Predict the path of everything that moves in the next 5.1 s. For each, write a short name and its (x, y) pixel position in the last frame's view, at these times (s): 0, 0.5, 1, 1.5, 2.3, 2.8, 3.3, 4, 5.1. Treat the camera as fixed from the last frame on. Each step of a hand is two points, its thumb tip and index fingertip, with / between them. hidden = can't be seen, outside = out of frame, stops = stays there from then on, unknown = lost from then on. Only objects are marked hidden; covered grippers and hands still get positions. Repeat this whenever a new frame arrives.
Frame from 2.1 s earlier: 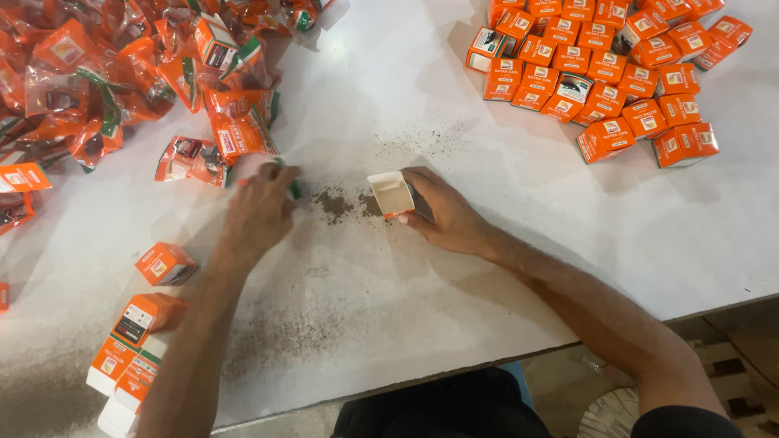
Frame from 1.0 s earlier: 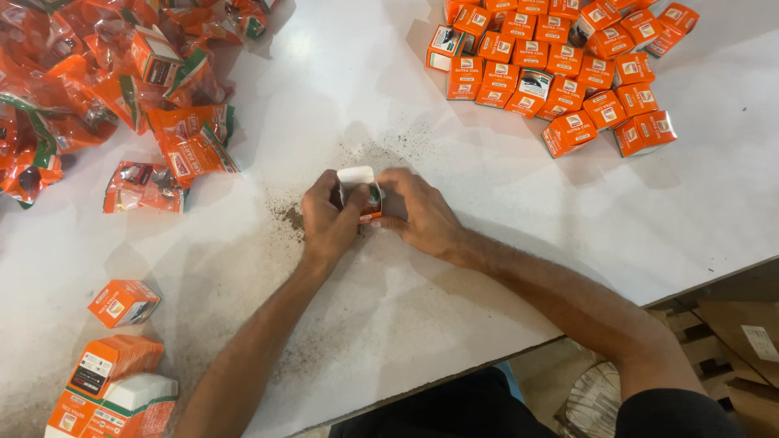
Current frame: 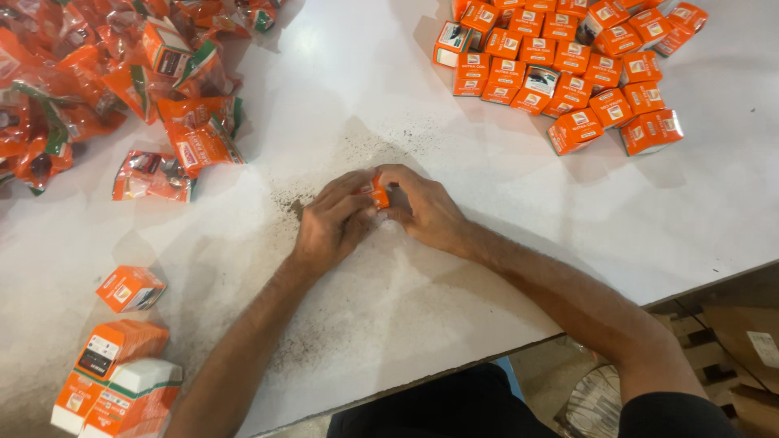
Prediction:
small orange carton: (377, 195) (451, 96) stops
small orange carton: (167, 50) (167, 50) (380, 166) (374, 184) (370, 174) (368, 180) (367, 180) (367, 179) (376, 199)
orange and green plastic packet: (204, 146) (204, 146) (204, 146) (287, 168) (372, 182) (366, 184) (368, 184) (366, 185) hidden
left hand: (379, 211)/(373, 197) (200, 62)/(163, 2) (323, 187)/(342, 138) (291, 189)/(293, 164) (374, 180)/(373, 171) (368, 184)/(362, 173) (359, 179)/(363, 181) (374, 194)/(360, 187) (379, 212)/(383, 185)
right hand: (384, 212)/(381, 183) (407, 165)/(422, 117) (380, 197)/(390, 143) (375, 210)/(375, 171) (378, 213)/(373, 173) (378, 218)/(376, 166) (388, 212)/(386, 161) (384, 211)/(384, 159) (391, 210)/(395, 176)

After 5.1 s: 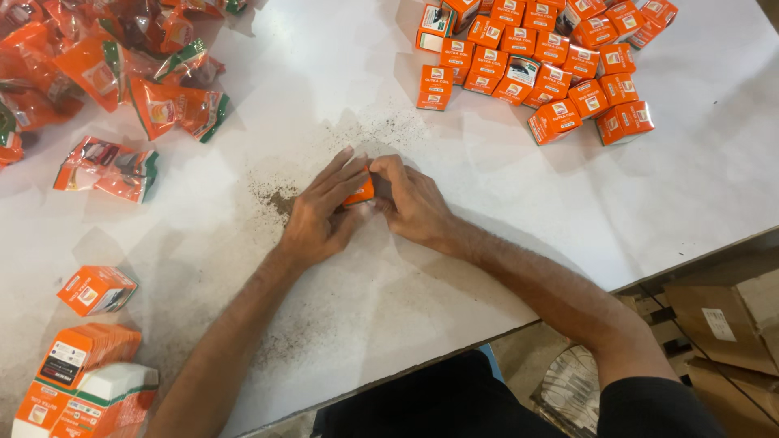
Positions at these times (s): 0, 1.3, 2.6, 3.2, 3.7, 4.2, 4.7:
small orange carton: (359, 190) (406, 99) stops
small orange carton: hidden hidden hidden hidden (267, 98) (286, 89) (351, 189)
orange and green plastic packet: hidden (295, 159) (295, 159) (295, 159) (240, 160) (227, 174) (258, 160)
orange and green plastic packet: hidden (311, 132) (311, 132) (311, 132) (169, 136) (167, 154) (167, 154)
clear packet with green strip: hidden hidden outside (318, 72) stops
right hand: (373, 201)/(377, 166) (375, 189)/(377, 133) (371, 212)/(363, 186) (362, 194)/(363, 137) (248, 212)/(251, 131) (334, 147)/(327, 133) (355, 212)/(349, 167)

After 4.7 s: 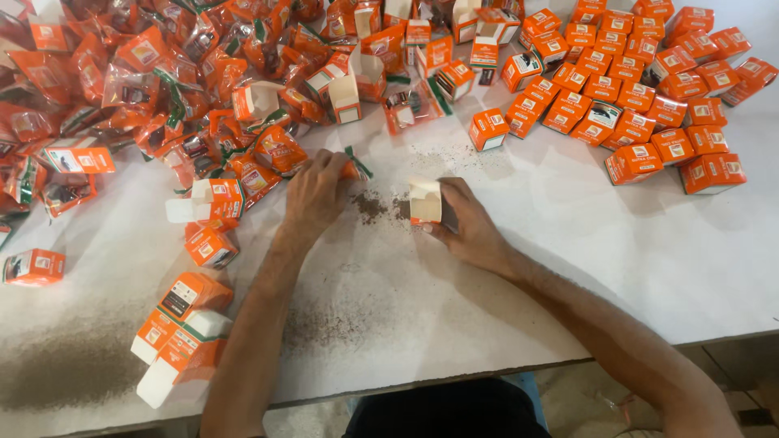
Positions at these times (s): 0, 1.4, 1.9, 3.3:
small orange carton: (426, 204) (420, 212) (413, 208) (416, 226)
orange and green plastic packet: (349, 170) (425, 222) (415, 217) hidden
left hand: (350, 184)/(348, 157) (413, 217)/(412, 208) (419, 224)/(392, 180) (418, 248)/(416, 232)
right hand: (425, 227)/(428, 185) (423, 247)/(422, 202) (429, 245)/(429, 194) (421, 248)/(418, 206)

